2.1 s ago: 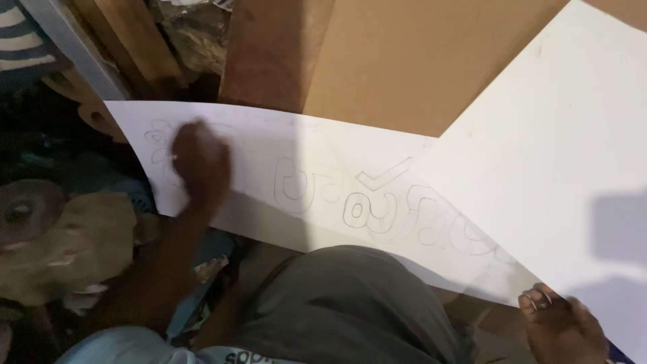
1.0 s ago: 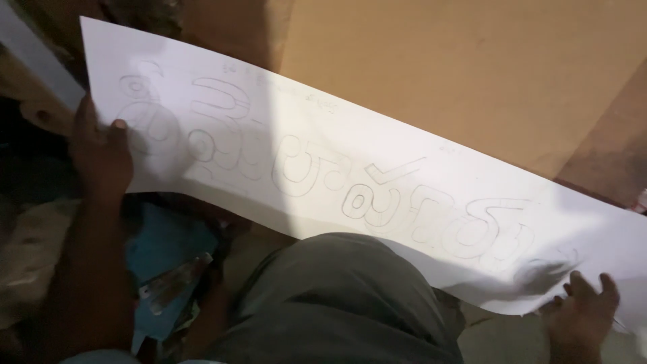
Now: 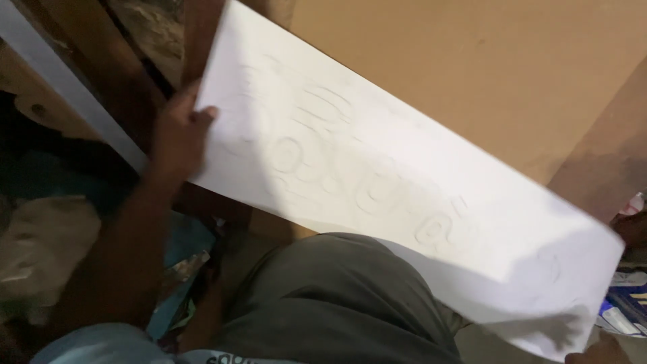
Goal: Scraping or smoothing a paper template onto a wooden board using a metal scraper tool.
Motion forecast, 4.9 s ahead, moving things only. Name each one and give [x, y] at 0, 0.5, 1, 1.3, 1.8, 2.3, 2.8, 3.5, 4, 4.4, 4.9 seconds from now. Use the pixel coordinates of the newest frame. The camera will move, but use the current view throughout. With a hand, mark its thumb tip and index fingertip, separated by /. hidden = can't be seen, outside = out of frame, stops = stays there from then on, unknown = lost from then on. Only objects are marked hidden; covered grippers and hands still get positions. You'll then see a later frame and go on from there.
long white paper template with pencil lettering: [394, 192] [404, 182] [394, 154] [394, 154] [394, 154] [394, 154] [394, 154] [394, 154] [394, 154] [394, 154] [400, 154]
flat metal scraper with orange patch: [162, 277] [162, 277] [162, 277] [154, 253] [152, 250] [145, 246] [141, 193] [433, 201] [547, 204] [562, 212] [556, 235]
left hand: [213, 102]/[208, 82] [233, 115]/[223, 78] [179, 207]/[181, 203] [190, 246]/[171, 248] [170, 251]/[160, 254] [157, 254]/[158, 237] [171, 191]/[172, 184] [429, 197]/[435, 186] [439, 211]/[438, 184] [379, 182]/[377, 161] [353, 204]/[347, 161]

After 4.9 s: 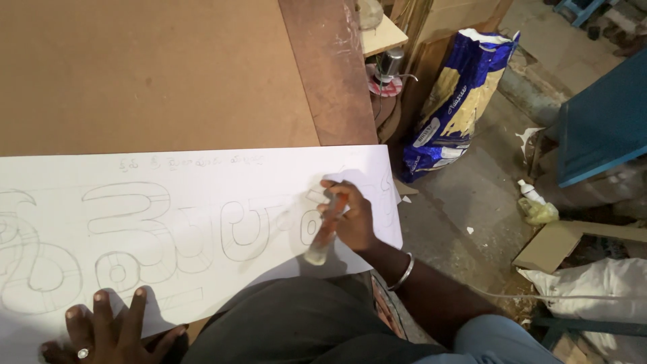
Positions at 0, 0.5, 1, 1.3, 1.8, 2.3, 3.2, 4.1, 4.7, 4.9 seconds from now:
long white paper template with pencil lettering: [192, 233] [191, 232] [203, 223] [214, 208] [220, 192] [214, 187] [256, 153] [273, 157] [278, 153] [278, 153]
flat metal scraper with orange patch: [328, 224] [345, 213] [343, 218] [344, 219] [335, 223] [296, 235] [303, 213] [310, 211] [317, 198] [321, 211]
left hand: [178, 335]/[137, 301] [175, 334]/[133, 304] [191, 326]/[147, 291] [209, 304]/[169, 258] [223, 277]/[186, 242] [239, 269]/[197, 241] [210, 258]/[168, 214] outside/[268, 343] outside/[301, 310] [175, 258]/[140, 195]
right hand: [323, 212]/[329, 190] [336, 199]/[342, 182] [328, 200]/[336, 182] [328, 200]/[336, 181] [315, 204]/[319, 182] [269, 222]/[270, 194] [281, 200]/[289, 178] [291, 197]/[295, 179] [295, 196]/[301, 179] [300, 198]/[308, 177]

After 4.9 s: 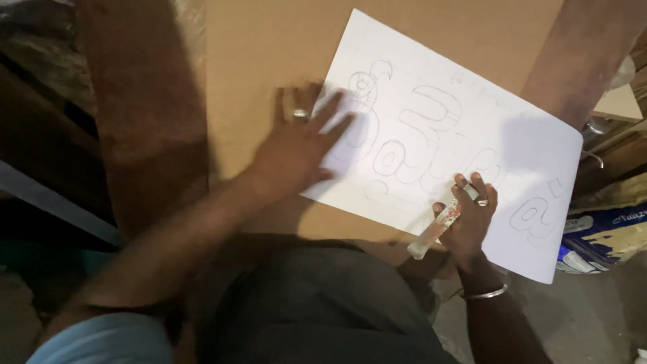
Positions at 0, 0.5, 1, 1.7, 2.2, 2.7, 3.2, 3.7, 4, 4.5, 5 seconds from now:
long white paper template with pencil lettering: [445, 152] [471, 153] [484, 170] [470, 154] stops
flat metal scraper with orange patch: [439, 224] [501, 226] [491, 153] [469, 130] [468, 126] [464, 124] [463, 115] [461, 117] stops
left hand: [332, 179]/[351, 114] [359, 210]/[377, 145] [369, 212]/[387, 147] [369, 212]/[384, 146] stops
right hand: [434, 201]/[454, 189] [494, 187]/[493, 160] [446, 135]/[443, 129] [421, 119]/[416, 120] [422, 118]/[414, 122] [419, 117]/[413, 120] [418, 114]/[411, 119] [416, 114]/[409, 121] [416, 115]/[410, 121] stops

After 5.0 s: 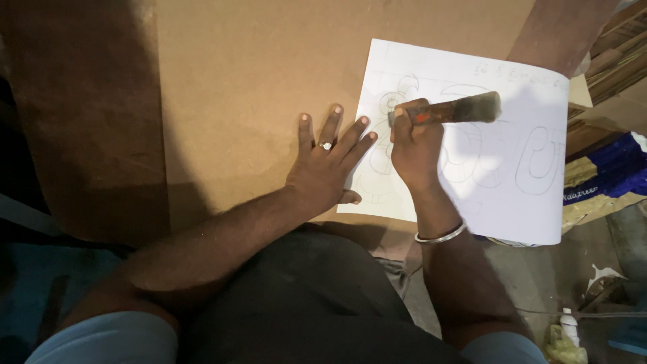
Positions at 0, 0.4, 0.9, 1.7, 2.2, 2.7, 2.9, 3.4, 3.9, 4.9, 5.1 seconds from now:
long white paper template with pencil lettering: [461, 146] [461, 146] [461, 146] [461, 146] [461, 146] [461, 146] [461, 146] [454, 153] [436, 154] [429, 150] [429, 150]
flat metal scraper with orange patch: [445, 112] [445, 114] [458, 125] [455, 122] [454, 109] [450, 108] [449, 108] [471, 131] [463, 87] [453, 78] [451, 78]
left hand: [357, 202]/[370, 135] [357, 202]/[372, 134] [358, 203]/[372, 136] [358, 204]/[373, 137] [356, 204]/[372, 137] [357, 203]/[371, 135] [357, 203]/[370, 135] [345, 202]/[369, 132] [346, 191]/[364, 125] stops
right hand: [401, 112]/[396, 117] [403, 113]/[397, 118] [413, 111]/[406, 113] [413, 109]/[404, 113] [409, 106]/[402, 114] [406, 111]/[399, 119] [406, 111]/[399, 118] [420, 120]/[421, 112] [412, 85]/[407, 91] [404, 85]/[401, 94] [403, 86]/[400, 95]

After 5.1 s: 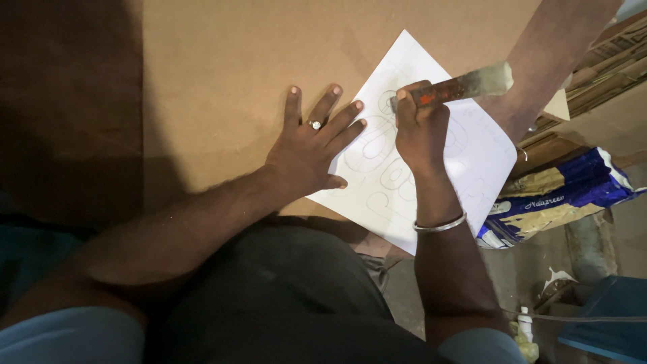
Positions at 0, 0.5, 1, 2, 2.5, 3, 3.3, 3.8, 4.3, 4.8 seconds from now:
long white paper template with pencil lettering: [430, 157] [430, 157] [430, 157] [430, 157] [417, 161] [435, 167] [462, 167] [469, 164] [466, 161] [470, 167]
flat metal scraper with orange patch: [451, 90] [465, 103] [463, 95] [489, 158] [483, 275] [520, 256] [584, 246] [539, 219] [462, 172] [456, 146]
left hand: [341, 188]/[359, 125] [343, 188]/[362, 124] [343, 188]/[361, 124] [341, 188]/[361, 123] [341, 183]/[366, 113] [340, 183]/[371, 117] [341, 189]/[373, 122] [351, 183]/[376, 126] [359, 179]/[374, 122] [362, 177]/[374, 116]
right hand: [405, 92]/[400, 100] [417, 93]/[410, 95] [415, 89]/[408, 94] [445, 133]/[450, 124] [475, 242]/[464, 234] [539, 256]/[545, 255] [578, 252]/[601, 251] [617, 222]/[626, 211] [425, 147]/[413, 146] [414, 127]/[410, 126]

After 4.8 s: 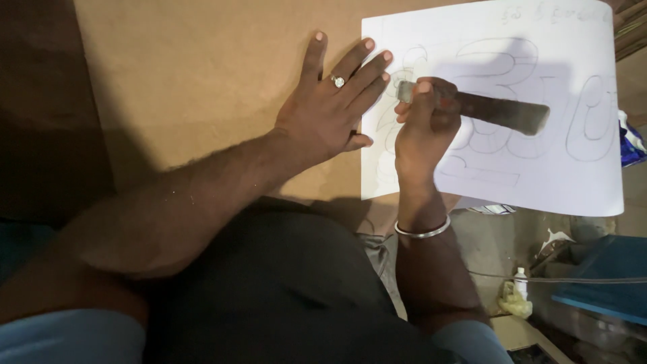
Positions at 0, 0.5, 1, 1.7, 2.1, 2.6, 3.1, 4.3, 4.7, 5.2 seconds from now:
long white paper template with pencil lettering: [495, 126] [490, 119] [490, 119] [490, 119] [490, 119] [457, 129] [449, 132] [438, 129] [438, 129] [465, 132]
flat metal scraper with orange patch: [473, 106] [471, 101] [469, 100] [473, 82] [467, 81] [483, 100] [475, 74] [455, 67] [454, 69] [471, 101]
left hand: [366, 144]/[381, 74] [367, 143]/[381, 73] [366, 144]/[378, 73] [365, 143]/[377, 73] [363, 141]/[378, 70] [342, 133]/[382, 56] [343, 134]/[382, 56] [340, 133]/[379, 58] [341, 133]/[379, 54] [358, 140]/[387, 55]
right hand: [427, 85]/[420, 85] [422, 83]/[416, 85] [419, 82]/[411, 85] [416, 75]/[408, 81] [410, 78]/[405, 79] [432, 87]/[423, 88] [412, 74]/[405, 77] [400, 75]/[399, 79] [397, 79]/[396, 79] [425, 77]/[417, 75]

